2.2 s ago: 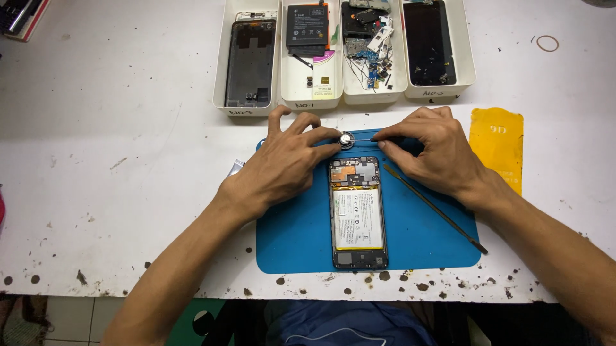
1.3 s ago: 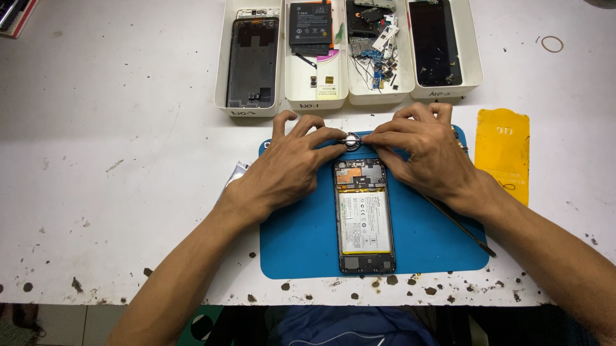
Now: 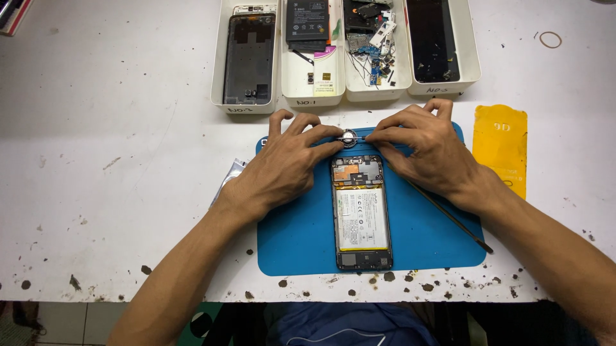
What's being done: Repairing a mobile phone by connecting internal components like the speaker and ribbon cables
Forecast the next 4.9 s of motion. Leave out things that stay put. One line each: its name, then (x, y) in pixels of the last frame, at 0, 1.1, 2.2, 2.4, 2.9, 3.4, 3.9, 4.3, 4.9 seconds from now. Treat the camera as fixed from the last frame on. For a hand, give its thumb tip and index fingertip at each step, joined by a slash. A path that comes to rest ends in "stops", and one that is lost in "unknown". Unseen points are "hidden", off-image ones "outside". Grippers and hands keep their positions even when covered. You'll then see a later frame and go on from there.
small black precision screwdriver: (369, 138) (379, 135) (376, 133) (379, 134) (381, 132) (368, 136) (379, 134) (380, 130) (379, 136)
right hand: (379, 138)/(370, 139) (387, 134)/(380, 133) (386, 131)/(375, 131) (389, 130)/(380, 130) (386, 128)/(382, 129) (376, 135)/(370, 137) (388, 129)/(381, 131) (388, 127)/(382, 128) (386, 133)/(380, 134)

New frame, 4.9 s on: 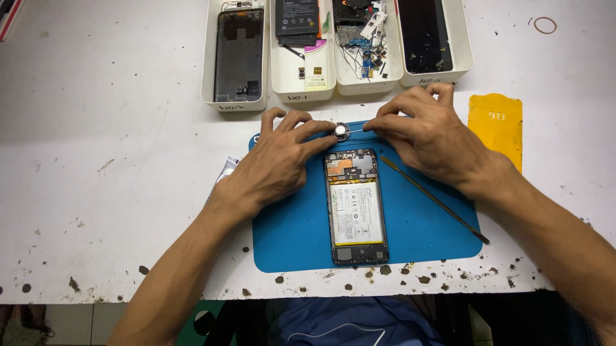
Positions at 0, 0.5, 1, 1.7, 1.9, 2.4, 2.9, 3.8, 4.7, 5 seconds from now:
small black precision screwdriver: (372, 129) (397, 136) (395, 134) (366, 156) (353, 160) (337, 158) (334, 161) (337, 164) stops
left hand: (291, 149)/(337, 142) (307, 158)/(338, 136) (310, 165)/(340, 144) (298, 163)/(328, 155) (296, 180)/(335, 174) (292, 176)/(328, 169) (295, 177)/(328, 170) (295, 151)/(314, 139) (297, 150)/(313, 141) (285, 142)/(303, 128)
right hand: (379, 126)/(372, 127) (404, 139)/(390, 118) (397, 141)/(383, 116) (370, 152)/(363, 140) (356, 171)/(344, 151) (337, 158)/(339, 148) (334, 164)/(333, 152) (328, 170)/(317, 155) (326, 176)/(317, 161) (331, 171)/(312, 156)

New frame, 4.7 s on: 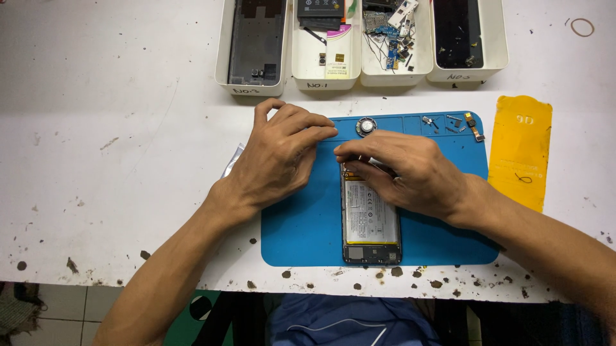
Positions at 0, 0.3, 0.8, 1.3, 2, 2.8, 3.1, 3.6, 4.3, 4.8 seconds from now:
small black precision screwdriver: (364, 161) (361, 160) (356, 159) hidden hidden hidden hidden (349, 166) hidden hidden
left hand: (314, 141)/(333, 133) (303, 131)/(325, 118) (300, 117)/(315, 106) (333, 166)/(353, 143) (343, 170)/(354, 136) (349, 170)/(353, 125) (340, 167)/(353, 125) (328, 163)/(350, 126) (345, 170)/(356, 133) (343, 170)/(359, 138)

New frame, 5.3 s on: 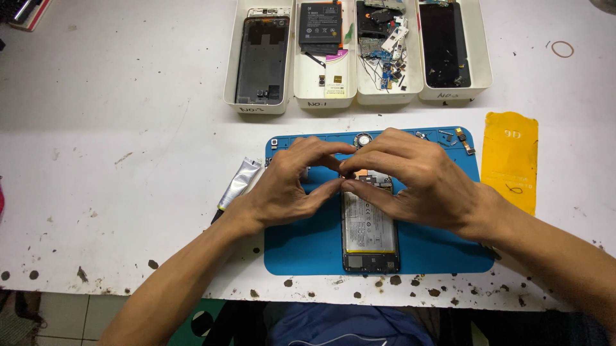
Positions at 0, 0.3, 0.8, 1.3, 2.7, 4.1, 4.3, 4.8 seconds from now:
small black precision screwdriver: hidden hidden hidden (352, 173) (352, 174) (345, 143) (344, 144) (378, 123)
left hand: (345, 183)/(352, 151) (342, 180)/(351, 147) (339, 182)/(352, 150) (318, 158)/(340, 132) (318, 153)/(331, 124) (314, 150)/(312, 134) (318, 150)/(315, 137) (316, 144)/(314, 139)
right hand: (345, 187)/(342, 172) (349, 181)/(341, 170) (352, 180)/(340, 171) (349, 182)/(341, 171) (356, 184)/(339, 172) (357, 148)/(362, 139) (354, 151)/(361, 141) (395, 129)/(403, 121)

